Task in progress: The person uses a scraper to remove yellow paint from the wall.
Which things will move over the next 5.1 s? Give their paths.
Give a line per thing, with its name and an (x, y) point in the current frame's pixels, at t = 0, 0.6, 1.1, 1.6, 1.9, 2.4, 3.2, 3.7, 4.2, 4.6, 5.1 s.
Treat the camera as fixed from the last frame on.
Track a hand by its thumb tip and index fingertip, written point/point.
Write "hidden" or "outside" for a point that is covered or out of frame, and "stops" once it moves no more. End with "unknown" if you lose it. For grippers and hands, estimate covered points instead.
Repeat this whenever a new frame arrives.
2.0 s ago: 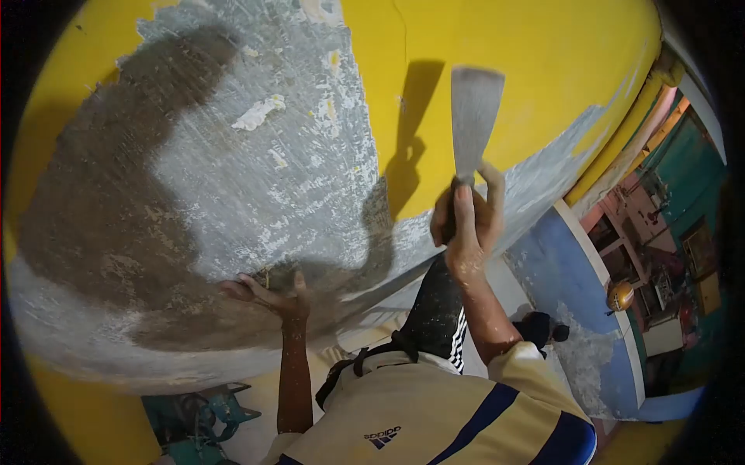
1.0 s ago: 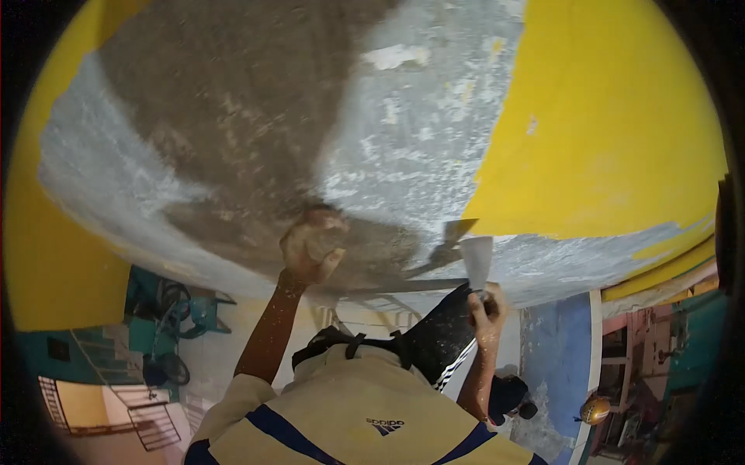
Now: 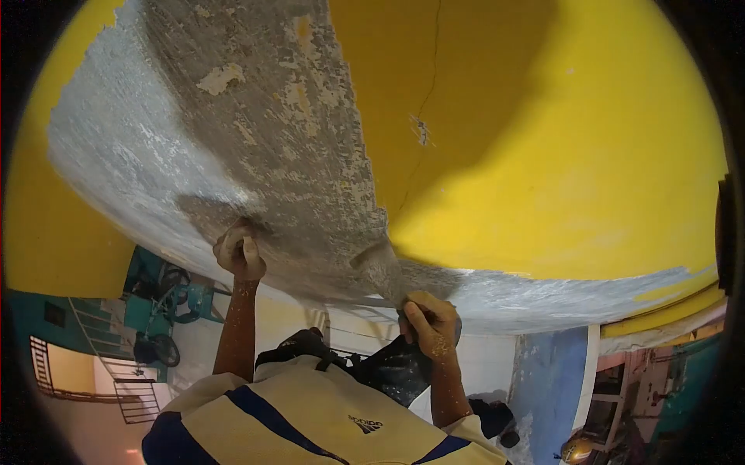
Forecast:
metal paint scraper with dark handle: (393, 296) (438, 297) (397, 319) (378, 292) (368, 290) (361, 288) (361, 282) (359, 289) (362, 283) (355, 279) (357, 278)
left hand: (243, 233)/(253, 234) (250, 226)/(249, 228) (249, 228)/(249, 224) (334, 285)/(325, 265) (366, 260)/(382, 249) (358, 259)/(378, 239) (362, 248)/(382, 232) (359, 254)/(376, 238) (361, 251)/(383, 232) (361, 246)/(381, 225) (358, 242)/(380, 225)
right hand: (406, 304)/(400, 302) (446, 308)/(432, 302) (405, 340)/(401, 313) (379, 319)/(397, 277) (364, 318)/(389, 277) (354, 314)/(382, 274) (359, 302)/(387, 265) (356, 307)/(385, 272) (361, 302)/(388, 267) stops

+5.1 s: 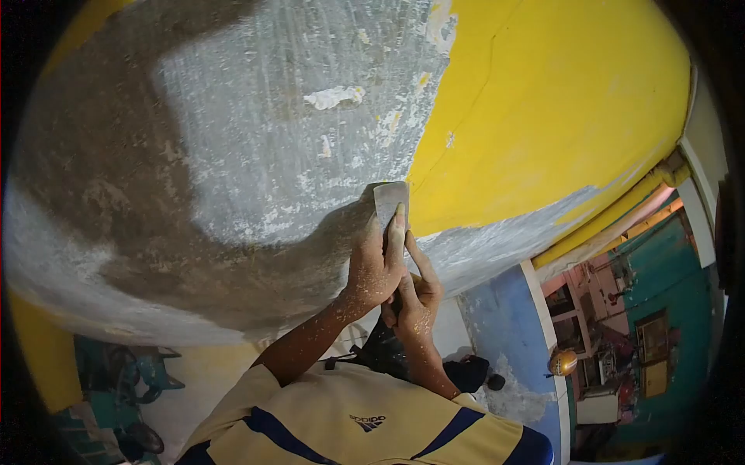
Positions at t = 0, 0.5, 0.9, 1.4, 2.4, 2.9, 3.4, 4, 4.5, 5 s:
metal paint scraper with dark handle: (395, 252) (401, 244) (402, 245) (398, 251) (402, 238) (438, 177) (389, 259) (398, 245) (409, 229) (404, 234)
left hand: (400, 222)/(398, 209) (408, 210)/(406, 202) (411, 208)/(407, 209) (404, 215)/(401, 213) (417, 199)/(411, 200) (451, 135)/(444, 133) (390, 239)/(391, 225) (402, 216)/(403, 204) (421, 191)/(415, 197) (415, 195)/(406, 206)
right hand: (399, 268)/(404, 238) (405, 261)/(413, 229) (409, 259)/(413, 227) (403, 266)/(407, 233) (408, 256)/(417, 222) (443, 202)/(452, 164) (391, 276)/(396, 247) (400, 264)/(407, 232) (417, 252)/(422, 216) (413, 255)/(418, 219)

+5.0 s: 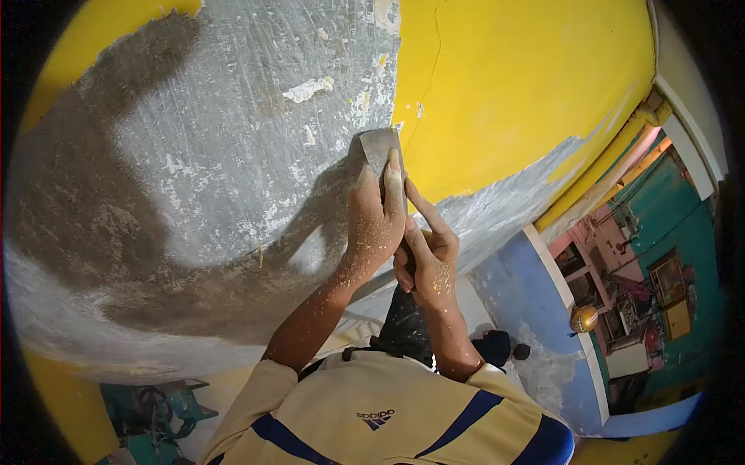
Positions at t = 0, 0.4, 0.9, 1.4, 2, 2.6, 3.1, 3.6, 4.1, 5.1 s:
metal paint scraper with dark handle: (396, 203) (406, 202) (396, 194) (395, 203) (404, 179) (413, 168) (410, 183) (427, 137) (396, 205) (398, 200)
left hand: (397, 165)/(393, 178) (406, 154)/(403, 161) (401, 153)/(397, 160) (397, 171)/(394, 174) (408, 139)/(405, 146) (422, 110)/(413, 132) (418, 127)/(408, 142) (443, 70)/(425, 81) (399, 169)/(397, 171) (399, 157)/(393, 163)
right hand: (407, 220)/(406, 188) (419, 215)/(415, 185) (404, 210)/(404, 179) (404, 225)/(405, 194) (413, 200)/(415, 166) (428, 184)/(425, 148) (421, 196)/(419, 161) (436, 151)/(435, 114) (406, 221)/(408, 190) (410, 213)/(408, 181)

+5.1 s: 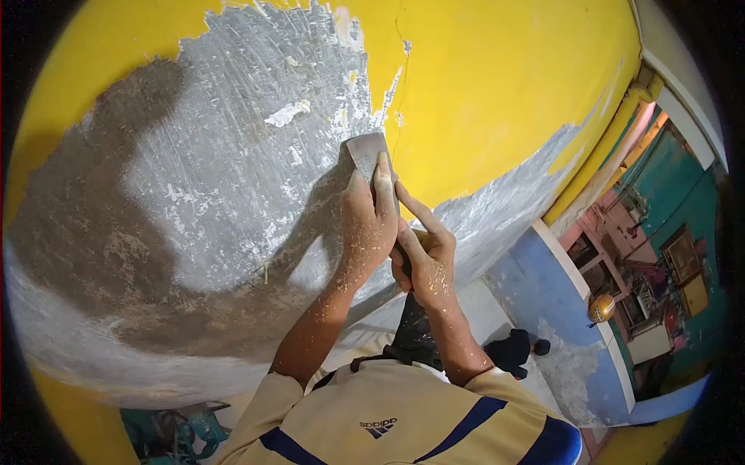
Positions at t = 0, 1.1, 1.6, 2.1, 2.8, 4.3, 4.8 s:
metal paint scraper with dark handle: (388, 208) (386, 194) (384, 128) (378, 134) (378, 176) (389, 177) (385, 172)
left hand: (384, 166)/(381, 173) (383, 153)/(383, 167) (376, 57)/(374, 94) (371, 81)/(379, 105) (380, 131)/(375, 159) (384, 122)/(383, 156) (377, 117)/(377, 148)
right hand: (399, 219)/(396, 189) (397, 211)/(396, 180) (391, 137)/(389, 102) (385, 150)/(389, 119) (388, 187)/(393, 159) (401, 189)/(397, 155) (395, 184)/(392, 150)

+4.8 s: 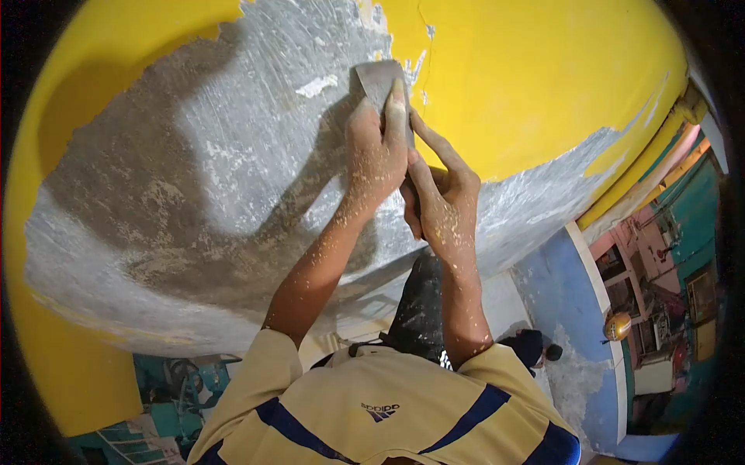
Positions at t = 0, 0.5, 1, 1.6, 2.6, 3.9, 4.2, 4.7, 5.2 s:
metal paint scraper with dark handle: (403, 144) (406, 147) (409, 152) (402, 147) (405, 120) (402, 118) (404, 107) (416, 116) (430, 272)
left hand: (398, 94)/(400, 122) (403, 95)/(399, 131) (408, 92)/(406, 118) (402, 89)/(402, 106) (399, 59)/(399, 89) (400, 52)/(395, 78) (397, 42)/(393, 64) (404, 63)/(398, 85) (343, 324)/(330, 317)
right hand: (409, 155)/(412, 125) (416, 162)/(416, 129) (417, 160)/(419, 130) (411, 155)/(412, 125) (418, 130)/(415, 98) (408, 135)/(410, 95) (415, 116)/(412, 74) (423, 133)/(417, 96) (440, 288)/(438, 270)

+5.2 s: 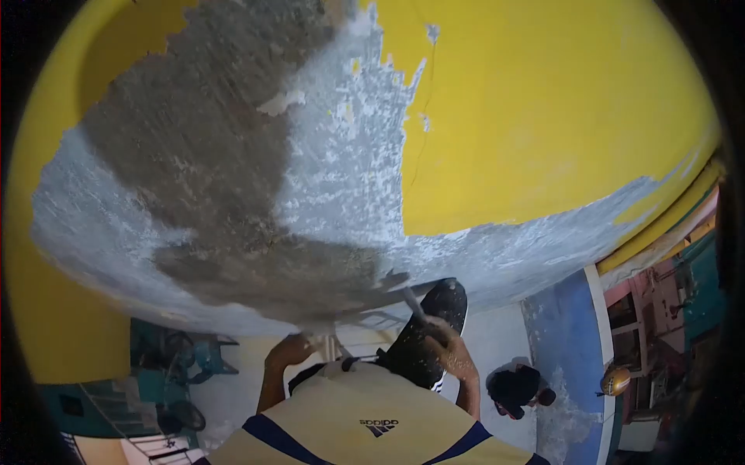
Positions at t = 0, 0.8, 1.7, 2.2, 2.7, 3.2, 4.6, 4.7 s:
metal paint scraper with dark handle: (420, 313) (401, 295) (370, 292) (401, 277) (403, 274) (407, 275) (403, 270) (403, 270)
left hand: (322, 345)/(313, 333) (249, 239)/(231, 231) (295, 271)/(281, 270) (309, 261)/(299, 262) (346, 269)/(311, 262) (408, 264)/(412, 262) (401, 257)/(405, 256) (401, 255)/(406, 257)
right hand: (428, 331)/(429, 312) (398, 310)/(402, 305) (368, 301)/(366, 300) (403, 279)/(400, 290) (409, 278)/(407, 290) (413, 279)/(410, 291) (407, 274)/(401, 277) (406, 275)/(401, 279)

